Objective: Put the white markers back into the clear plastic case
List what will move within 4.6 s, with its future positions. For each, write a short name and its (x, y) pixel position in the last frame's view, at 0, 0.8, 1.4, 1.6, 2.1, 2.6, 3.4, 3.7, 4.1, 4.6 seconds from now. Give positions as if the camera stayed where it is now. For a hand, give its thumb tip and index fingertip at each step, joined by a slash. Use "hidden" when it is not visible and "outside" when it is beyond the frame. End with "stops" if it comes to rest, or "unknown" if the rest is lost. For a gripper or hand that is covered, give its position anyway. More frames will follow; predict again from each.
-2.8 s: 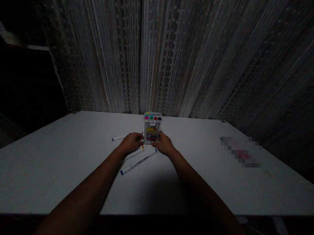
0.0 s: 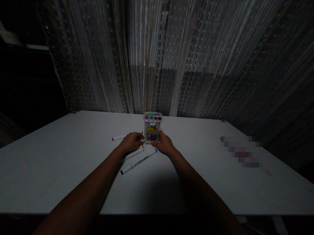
white marker with purple ends: (124, 136) (124, 136) (131, 135) (133, 135) (120, 108) (149, 108) (146, 116) hidden hidden hidden
left hand: (143, 143)/(143, 141) (142, 141)/(142, 141) (133, 138)/(134, 132) (131, 138)/(134, 132) (125, 106)/(122, 105) (154, 107)/(151, 106) (148, 113)/(147, 116) (158, 114)/(159, 116) (152, 115)/(152, 119) (155, 126)/(156, 115)

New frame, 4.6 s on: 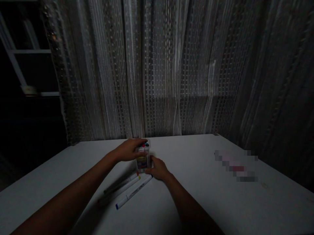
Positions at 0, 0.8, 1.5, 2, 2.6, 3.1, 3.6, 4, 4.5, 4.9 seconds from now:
white marker with green ends: hidden hidden (130, 167) (130, 167) (131, 168) (131, 168) (131, 168) (130, 167) (130, 169) (118, 168)
left hand: (146, 152)/(147, 141) (145, 147)/(144, 142) (132, 168)/(132, 168) (135, 167)/(135, 168) (135, 169)/(135, 168) (135, 169)/(135, 167) (135, 169)/(135, 167) (134, 167)/(135, 165) (131, 168)/(133, 167) (122, 150)/(123, 146)
right hand: (145, 172)/(147, 159) (145, 172)/(147, 161) (146, 170)/(149, 159) (145, 170)/(148, 159) (145, 170)/(148, 159) (145, 170)/(149, 159) (145, 170)/(149, 160) (145, 170)/(149, 157) (157, 160)/(155, 154) (149, 177)/(147, 173)

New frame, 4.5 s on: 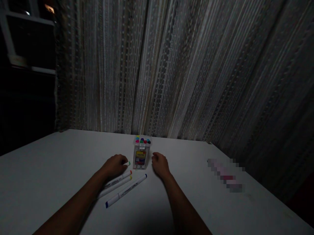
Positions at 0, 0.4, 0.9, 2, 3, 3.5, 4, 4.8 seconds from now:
white marker with green ends: (125, 165) (114, 163) (118, 162) (108, 165) stops
white marker with dark blue ends: (127, 191) (126, 191) (149, 159) (150, 160) (155, 139) (145, 138) (141, 131) (143, 137)
white marker with yellow ends: (138, 137) (138, 137) (138, 137) (138, 136) (133, 142) (134, 142) (135, 142) (139, 142)
left hand: (126, 165)/(128, 164) (120, 145)/(121, 141) (118, 145)/(118, 141) (143, 152)/(140, 141) (139, 160)/(137, 143) (139, 162)/(139, 143) stops
right hand: (154, 160)/(152, 154) (144, 176)/(142, 171) (161, 149)/(162, 151) (147, 160)/(145, 157) (168, 135)/(166, 138) (153, 128)/(154, 135) (151, 119)/(151, 126) (142, 139)/(142, 141)

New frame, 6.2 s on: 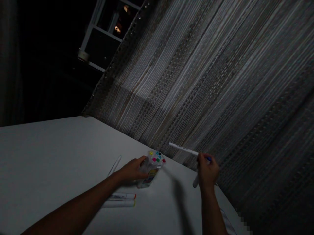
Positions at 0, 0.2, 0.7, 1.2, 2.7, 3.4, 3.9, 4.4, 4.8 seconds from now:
white marker with purple ends: hidden (172, 168) (159, 182) stops
white marker with dark blue ends: hidden (186, 172) (176, 201) (175, 169) (194, 167) (181, 203) (182, 198) (169, 160) (159, 156)
white marker with yellow ends: (151, 154) (151, 153) (153, 156) hidden (178, 150) (165, 181) stops

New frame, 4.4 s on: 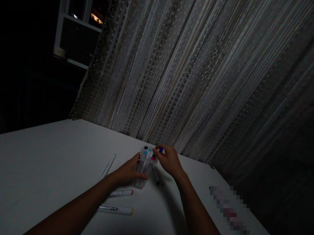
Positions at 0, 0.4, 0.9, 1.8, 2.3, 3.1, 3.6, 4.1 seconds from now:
white marker with dark blue ends: (162, 152) (152, 149) (185, 162) (178, 190) (178, 191) (175, 191) (179, 193) (176, 183)
white marker with yellow ends: (160, 177) (160, 177) (160, 177) (160, 177) (160, 177) (160, 177) (161, 170) (160, 171)
white marker with turquoise ends: (146, 153) (147, 149) (171, 158) (161, 168) (160, 169) (160, 169) (162, 170) (163, 170)
left hand: (147, 179)/(148, 154) (146, 179)/(148, 153) (146, 180)/(147, 153) (149, 177)/(147, 166) (148, 177)/(147, 166) (148, 177)/(147, 168) (149, 177)/(147, 165) (149, 177)/(147, 163)
right hand: (154, 149)/(154, 151) (149, 149)/(149, 151) (181, 156)/(180, 158) (164, 180)/(165, 180) (165, 182)/(164, 180) (158, 178)/(162, 174) (159, 180)/(165, 178) (164, 173)/(166, 171)

